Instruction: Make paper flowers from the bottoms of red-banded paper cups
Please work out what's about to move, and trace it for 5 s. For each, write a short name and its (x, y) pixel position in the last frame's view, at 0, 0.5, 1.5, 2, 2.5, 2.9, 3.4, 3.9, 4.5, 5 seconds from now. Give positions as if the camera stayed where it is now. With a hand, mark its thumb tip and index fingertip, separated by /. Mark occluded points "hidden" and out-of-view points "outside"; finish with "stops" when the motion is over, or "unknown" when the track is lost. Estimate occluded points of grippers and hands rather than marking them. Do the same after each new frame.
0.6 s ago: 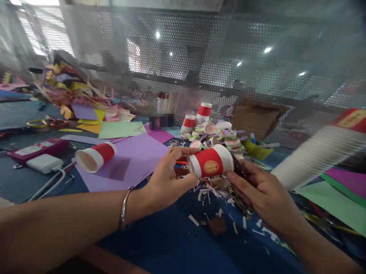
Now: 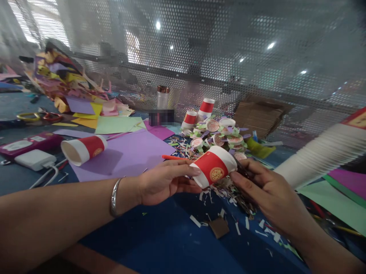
red-banded paper cup: (213, 167) (202, 151) (202, 154) (207, 159) (205, 162) (205, 163) (208, 160) (211, 161) (214, 159) (216, 157)
small dark snips: (240, 167) (229, 175) (208, 180) (209, 181) (210, 182) (209, 182) (210, 179) (209, 180) (211, 178) (212, 177)
left hand: (204, 171)/(204, 170) (203, 167)/(198, 154) (205, 173)/(191, 157) (216, 183)/(196, 162) (216, 182)/(197, 166) (216, 181)/(199, 170) (214, 181)/(200, 167) (205, 183)/(200, 165) (204, 165)/(197, 158) (209, 169)/(198, 159)
right hand: (227, 169)/(226, 172) (232, 173)/(226, 173) (209, 183)/(209, 192) (207, 180)/(200, 180) (208, 176)/(211, 195) (211, 173)/(210, 193) (211, 175)/(215, 197) (210, 177)/(214, 196) (214, 173)/(215, 195) (214, 173)/(216, 193)

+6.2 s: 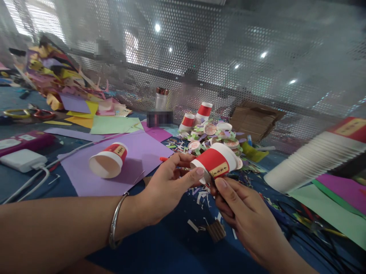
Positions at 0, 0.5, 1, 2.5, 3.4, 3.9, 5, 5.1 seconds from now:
left hand: (205, 168)/(197, 162) (208, 172)/(195, 163) (206, 173)/(194, 161) (208, 176)/(193, 152) (210, 182)/(192, 156) (206, 172)/(194, 166) (208, 183)/(199, 172) (207, 183)/(198, 173)

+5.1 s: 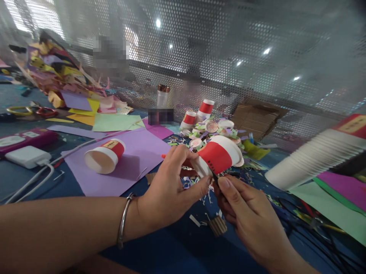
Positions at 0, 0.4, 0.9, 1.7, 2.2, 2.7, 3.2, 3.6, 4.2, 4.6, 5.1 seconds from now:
left hand: (209, 179)/(200, 169) (207, 181)/(200, 170) (211, 170)/(198, 158) (212, 174)/(197, 167) (211, 178)/(201, 171) (209, 176)/(198, 171) (209, 176)/(198, 170) (208, 179)/(199, 174) (203, 177)/(203, 170) (213, 170)/(198, 158) (215, 178)/(199, 170)
right hand: (219, 178)/(218, 201) (216, 176)/(215, 198) (218, 176)/(216, 196) (217, 176)/(216, 198) (216, 178)/(215, 200) (215, 177)/(212, 197) (216, 176)/(216, 198) (215, 175)/(213, 196) (217, 177)/(216, 198) (220, 175)/(214, 194) (217, 181)/(217, 203)

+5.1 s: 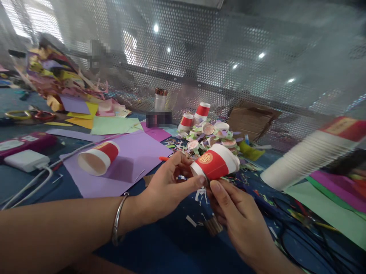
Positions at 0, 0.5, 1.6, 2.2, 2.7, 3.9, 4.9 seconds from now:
left hand: (210, 179)/(195, 171) (206, 174)/(191, 158) (208, 180)/(194, 163) (207, 170)/(195, 163) (205, 170)/(194, 164) (206, 174)/(193, 161) (207, 174)/(193, 162)
right hand: (211, 182)/(212, 203) (214, 176)/(211, 195) (214, 176)/(212, 197) (214, 176)/(212, 197) (212, 177)/(211, 197) stops

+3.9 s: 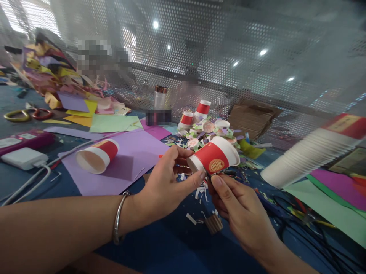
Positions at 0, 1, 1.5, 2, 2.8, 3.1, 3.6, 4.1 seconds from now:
red-banded paper cup: (213, 158) (216, 158) (214, 155) (216, 158) (212, 162) (211, 156) (214, 164) (223, 160)
small dark snips: (209, 178) (209, 179) (210, 178) (209, 180) (209, 179) (213, 171) (240, 165) (258, 160)
white paper cup bottom: hidden hidden hidden hidden hidden hidden (194, 167) (200, 162)
left hand: (207, 172)/(193, 159) (207, 172)/(193, 159) (207, 172)/(192, 157) (207, 177)/(193, 160) (210, 180)/(193, 164) (207, 178)/(193, 156) (201, 175)/(195, 162) (214, 176)/(201, 153)
right hand: (212, 176)/(214, 198) (212, 176)/(212, 197) (211, 175)/(218, 200) (212, 175)/(217, 200) (209, 175)/(213, 196) (216, 172)/(212, 193) (227, 169)/(227, 171) (240, 163)/(240, 167)

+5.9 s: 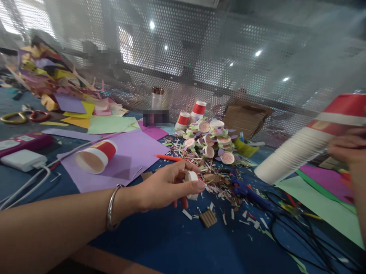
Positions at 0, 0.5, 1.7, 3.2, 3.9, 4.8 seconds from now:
red-banded paper cup: (347, 109) (325, 127) stops
small dark snips: hidden hidden (209, 182) (213, 190) stops
white paper cup bottom: (192, 184) (190, 174) (196, 172) (198, 174) (198, 174) (198, 177)
left hand: (209, 184)/(202, 176) (207, 187)/(201, 168) (204, 180)/(201, 161) (208, 184)/(203, 164) (207, 188)/(203, 166) (205, 191)/(201, 167)
right hand: outside/(344, 100) (292, 134)/(296, 151) (204, 186)/(205, 195) (206, 189)/(212, 205) (206, 189)/(212, 202) (205, 191)/(213, 205)

